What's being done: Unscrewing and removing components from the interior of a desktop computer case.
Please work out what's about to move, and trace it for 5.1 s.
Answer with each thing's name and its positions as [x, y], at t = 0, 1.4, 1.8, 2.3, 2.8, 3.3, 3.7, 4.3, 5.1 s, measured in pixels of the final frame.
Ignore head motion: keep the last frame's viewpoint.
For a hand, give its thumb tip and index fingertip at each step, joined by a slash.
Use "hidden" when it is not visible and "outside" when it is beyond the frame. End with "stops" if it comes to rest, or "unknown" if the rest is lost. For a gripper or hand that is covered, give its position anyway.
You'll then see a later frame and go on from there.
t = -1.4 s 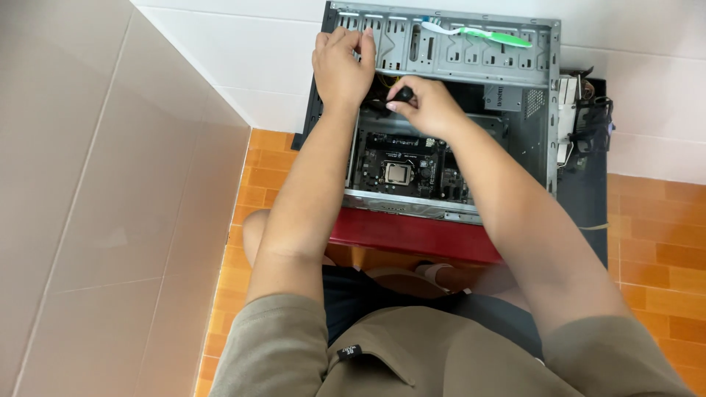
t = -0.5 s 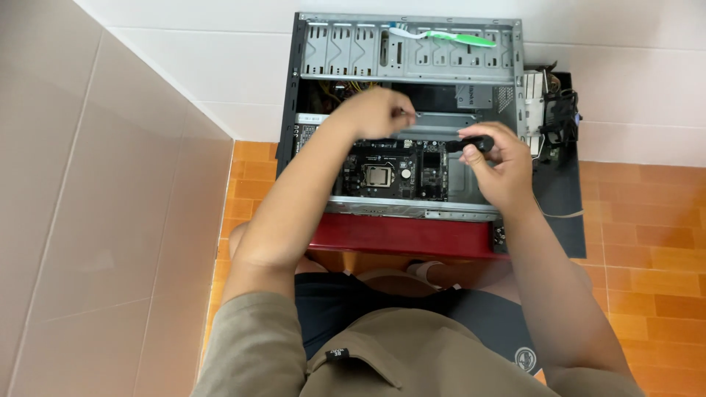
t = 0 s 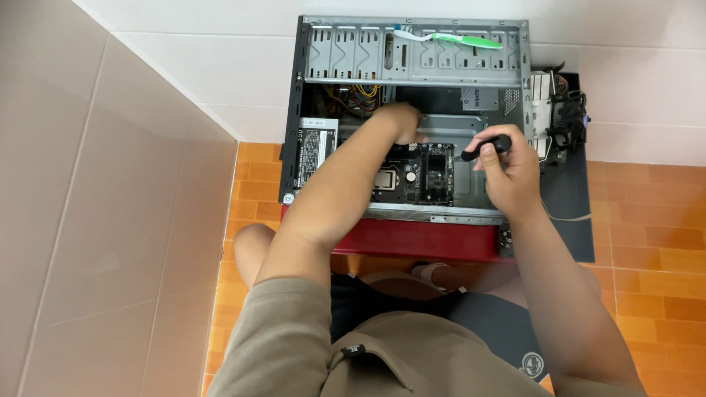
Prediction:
black-handled screwdriver: [485, 149] [564, 232] [546, 238] [520, 237] [522, 235] [543, 232] [527, 231] [526, 236] [525, 239]
left hand: [429, 140]/[411, 129] [421, 163]/[399, 146] [418, 159]/[396, 145] [417, 156]/[397, 150] [416, 155]/[399, 148] stops
right hand: [487, 140]/[480, 139] [549, 229]/[552, 227] [532, 241]/[538, 238] [511, 242]/[514, 234] [507, 242]/[516, 232] [527, 227]/[525, 228] [507, 233]/[515, 233] [506, 246]/[511, 238] [519, 233]/[519, 228]

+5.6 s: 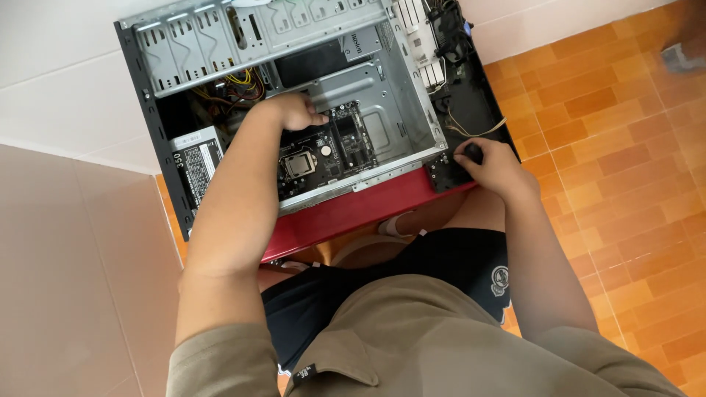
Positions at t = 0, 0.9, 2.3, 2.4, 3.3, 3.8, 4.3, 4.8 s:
black-handled screwdriver: [471, 153] [452, 169] [309, 43] [306, 42] [309, 28] outside outside [318, 1]
small silver screw: hidden hidden [277, 13] [272, 15] [260, 14] [253, 14] [258, 20] [266, 31]
left hand: [325, 121]/[311, 117] [324, 121]/[311, 117] [271, 28]/[259, 3] [269, 28]/[259, 7] [255, 22]/[248, 9] [252, 21]/[246, 12] [259, 25]/[253, 16] [266, 38]/[259, 31]
right hand: [461, 160]/[458, 154] [443, 179]/[442, 172] [287, 10]/[282, 21] [285, 13]/[283, 17] outside outside outside outside

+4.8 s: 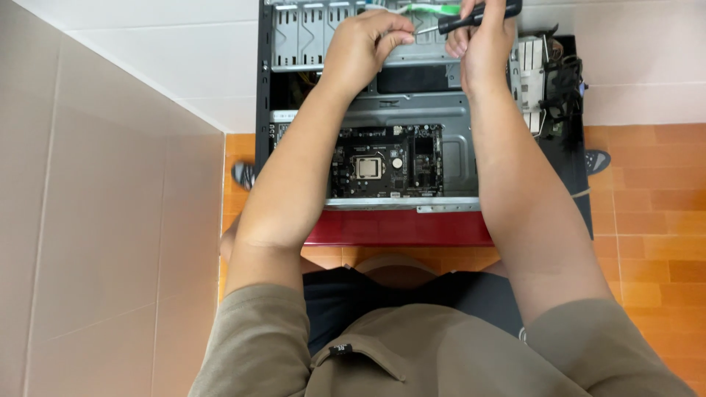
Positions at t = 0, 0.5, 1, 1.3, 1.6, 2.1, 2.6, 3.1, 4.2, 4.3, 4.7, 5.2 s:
black-handled screwdriver: [470, 20] [446, 49] [434, 113] [426, 158] [426, 169] [423, 174] [423, 175] [432, 146] [436, 142] [437, 142] [442, 140] [444, 139]
left hand: [411, 39]/[409, 30] [417, 81]/[420, 80] [411, 145]/[413, 140] [406, 182]/[403, 176] [408, 185]/[404, 176] [406, 181]/[403, 182] [403, 174]/[405, 183] [412, 182]/[396, 180] [405, 184]/[402, 179] [406, 185]/[404, 178] [413, 182]/[408, 179] [418, 180]/[413, 185]
right hand: outside/[464, 17] [464, 10]/[444, 48] [436, 87]/[430, 126] [416, 135]/[418, 170] [416, 151]/[422, 178] [419, 160]/[423, 183] [415, 163]/[412, 171] [422, 123]/[433, 159] [422, 120]/[434, 151] [422, 120]/[434, 150] [428, 115]/[438, 148] [433, 113]/[441, 145]

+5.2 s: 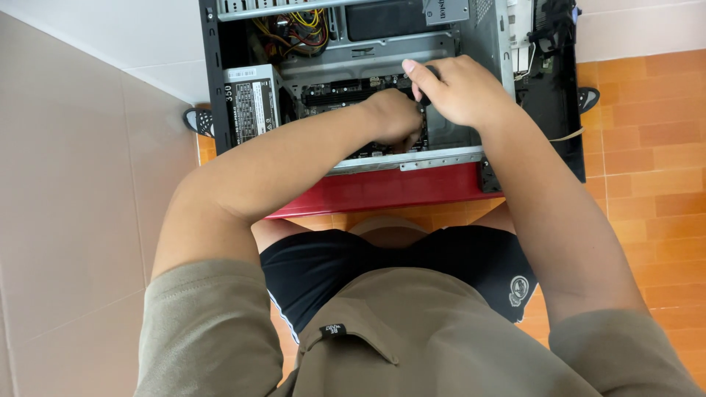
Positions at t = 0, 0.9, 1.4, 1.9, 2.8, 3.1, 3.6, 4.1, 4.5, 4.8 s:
black-handled screwdriver: [425, 94] [427, 91] [426, 93] [427, 89] [443, 58] [442, 56] [442, 56] [439, 59] [430, 74] [425, 86]
left hand: [402, 141]/[397, 146] [409, 140]/[403, 141] [415, 140]/[406, 142] [410, 138]/[402, 140] [395, 67]/[404, 58] [394, 64]/[405, 49] [395, 70]/[406, 52] [393, 76]/[410, 56] [392, 92]/[411, 77] [395, 110]/[401, 102]
right hand: [410, 64]/[422, 100] [411, 61]/[423, 101] [411, 63]/[423, 102] [413, 59]/[422, 99] [478, 24]/[432, 64] [480, 29]/[432, 64] [478, 25]/[432, 62] [471, 24]/[428, 64] [451, 36]/[421, 79] [435, 49]/[418, 91]

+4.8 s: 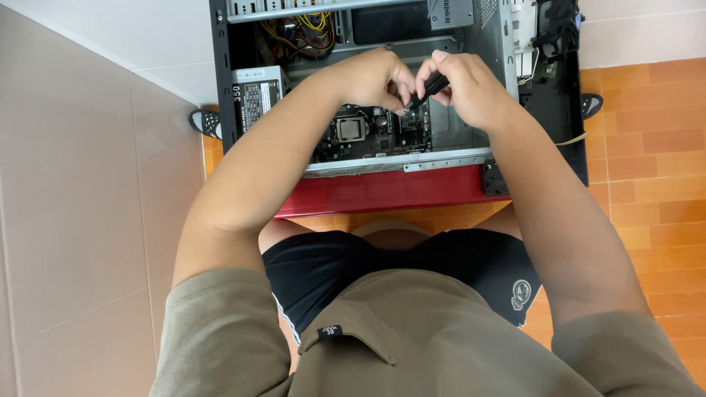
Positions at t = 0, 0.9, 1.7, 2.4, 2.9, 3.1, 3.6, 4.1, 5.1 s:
black-handled screwdriver: [428, 90] [422, 132] [410, 148] [410, 149] [408, 149] [408, 149] [394, 126] [406, 128] [405, 126]
left hand: [399, 115]/[405, 107] [402, 155]/[403, 143] [389, 156]/[393, 155] [383, 154]/[391, 155] [382, 152]/[391, 157] [383, 151]/[393, 157] [377, 141]/[386, 127] [405, 149]/[416, 141] [403, 151]/[403, 141]
right hand: [438, 55]/[422, 96] [418, 115]/[416, 143] [401, 135]/[412, 157] [395, 137]/[405, 152] [391, 138]/[399, 145] [390, 139]/[398, 145] [395, 150]/[397, 138] [391, 158]/[411, 155] [407, 142]/[413, 129]

